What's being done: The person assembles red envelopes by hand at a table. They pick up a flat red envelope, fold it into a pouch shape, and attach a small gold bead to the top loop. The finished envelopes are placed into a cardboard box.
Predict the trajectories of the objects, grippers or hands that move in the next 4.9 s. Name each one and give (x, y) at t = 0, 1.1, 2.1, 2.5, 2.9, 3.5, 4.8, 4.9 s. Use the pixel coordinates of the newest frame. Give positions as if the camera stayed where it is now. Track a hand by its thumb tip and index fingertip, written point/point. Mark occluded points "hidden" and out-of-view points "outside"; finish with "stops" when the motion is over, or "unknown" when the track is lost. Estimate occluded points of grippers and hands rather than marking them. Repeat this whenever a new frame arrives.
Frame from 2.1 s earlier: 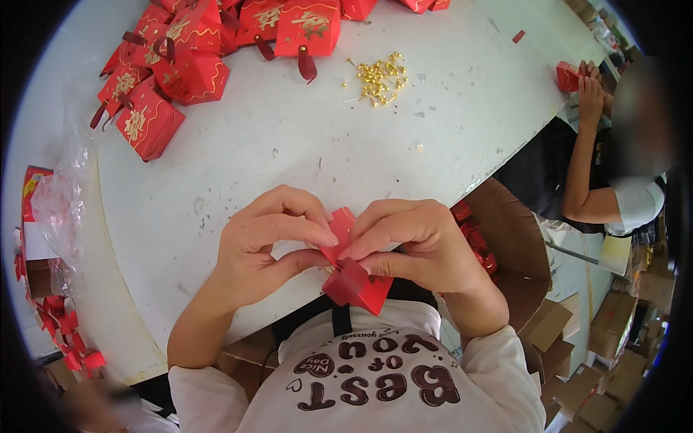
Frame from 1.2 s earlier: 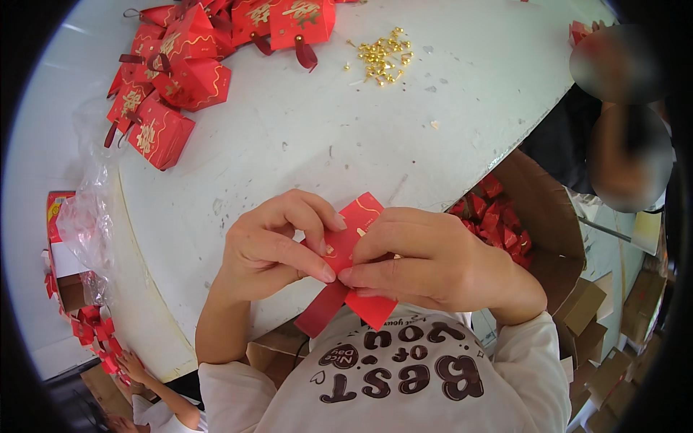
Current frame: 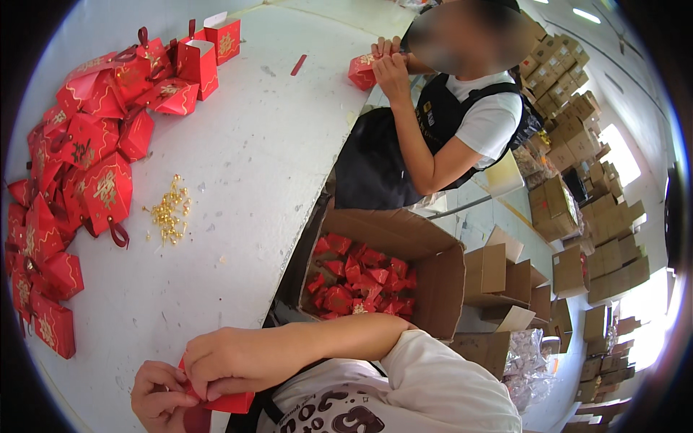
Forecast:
red paper gift pouch with gold print: (219, 394) (228, 375) (213, 394) (215, 401) (216, 403) (194, 396) (160, 372) (162, 373)
dark red ribbon strap: (196, 419) (228, 367) (194, 413) outside outside (194, 420) (161, 294) (161, 294)
small gold bead pin: hidden hidden (242, 381) (216, 408) (215, 411) (212, 415) (208, 299) (196, 291)
left hand: (201, 397)/(188, 401) (207, 381)/(204, 376) (199, 403)/(199, 404) (200, 416)/(205, 419) (199, 418)/(204, 421) (185, 402)/(167, 386) (141, 371)/(137, 362) (144, 375)/(140, 367)
right hand: (219, 398)/(213, 394) (215, 364)/(210, 363) (250, 389)/(243, 381) (226, 409)/(215, 401) (222, 412)/(214, 406) (217, 416)/(207, 408) (205, 315)/(202, 304) (203, 294)/(200, 289)

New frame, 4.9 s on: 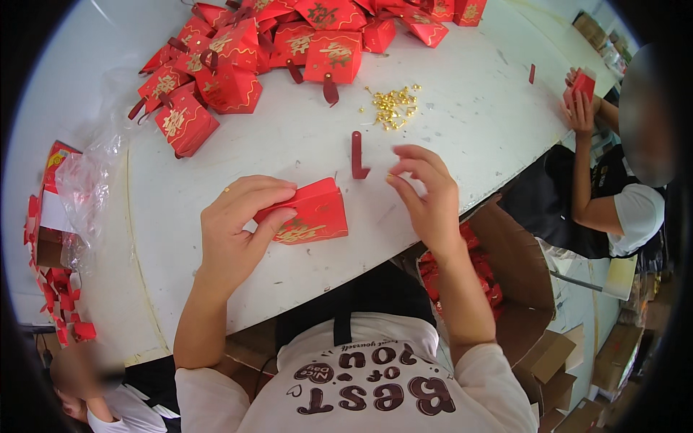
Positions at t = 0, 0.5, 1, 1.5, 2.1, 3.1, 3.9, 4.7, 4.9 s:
red paper gift pouch with gold print: (306, 214) (309, 220) (310, 208) (307, 210) (306, 209) (317, 213) (334, 228) (336, 237) (341, 249)
dark red ribbon strap: (357, 157) (357, 157) (352, 160) (263, 173) (263, 186) (355, 285) (349, 289) (320, 312) (323, 310)
small gold bead pin: (390, 175) (395, 177) (402, 179) (340, 239) (331, 247) hidden (351, 244) hidden hidden
left hand: (282, 206)/(290, 194) (287, 213)/(285, 202) (295, 216)/(308, 203) (287, 203)/(290, 196) (286, 213)/(297, 197) (306, 239)/(285, 196) (321, 250)/(320, 227) (321, 257)/(328, 241) (323, 271)/(327, 261)
right hand: (392, 182)/(396, 175) (410, 235)/(411, 226) (392, 188)/(393, 177) (330, 251)/(337, 231) (328, 265)/(336, 244) (349, 252)/(350, 239) (350, 254)/(353, 239) (347, 264)/(347, 252) (358, 283)/(355, 271)

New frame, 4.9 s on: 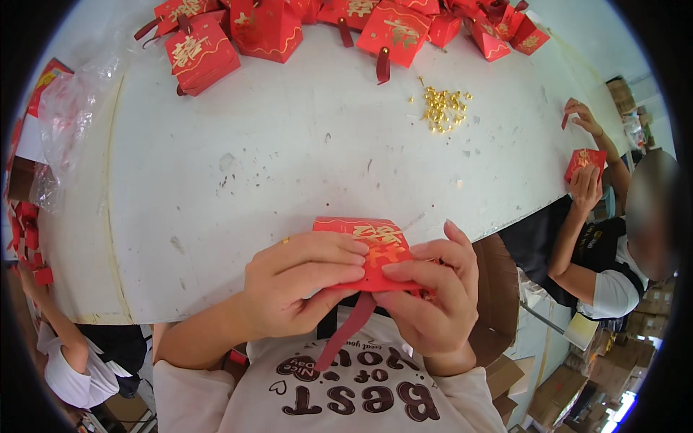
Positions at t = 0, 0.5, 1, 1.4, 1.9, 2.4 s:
red paper gift pouch with gold print: (370, 255) (368, 265) (371, 268) (370, 269) (378, 266) (377, 272)
dark red ribbon strap: (346, 329) (341, 357) (341, 357) (352, 342) (361, 351) (368, 366)
left hand: (341, 275)/(356, 269) (342, 290)/(360, 281) (354, 294)/(364, 287) (338, 290)/(361, 286) (355, 279)/(361, 274) (362, 291)/(366, 279)
right hand: (380, 297)/(384, 286) (366, 308)/(373, 297) (368, 309)/(377, 301) (375, 317)/(380, 305) (379, 296)/(391, 289) (377, 291)/(393, 287)

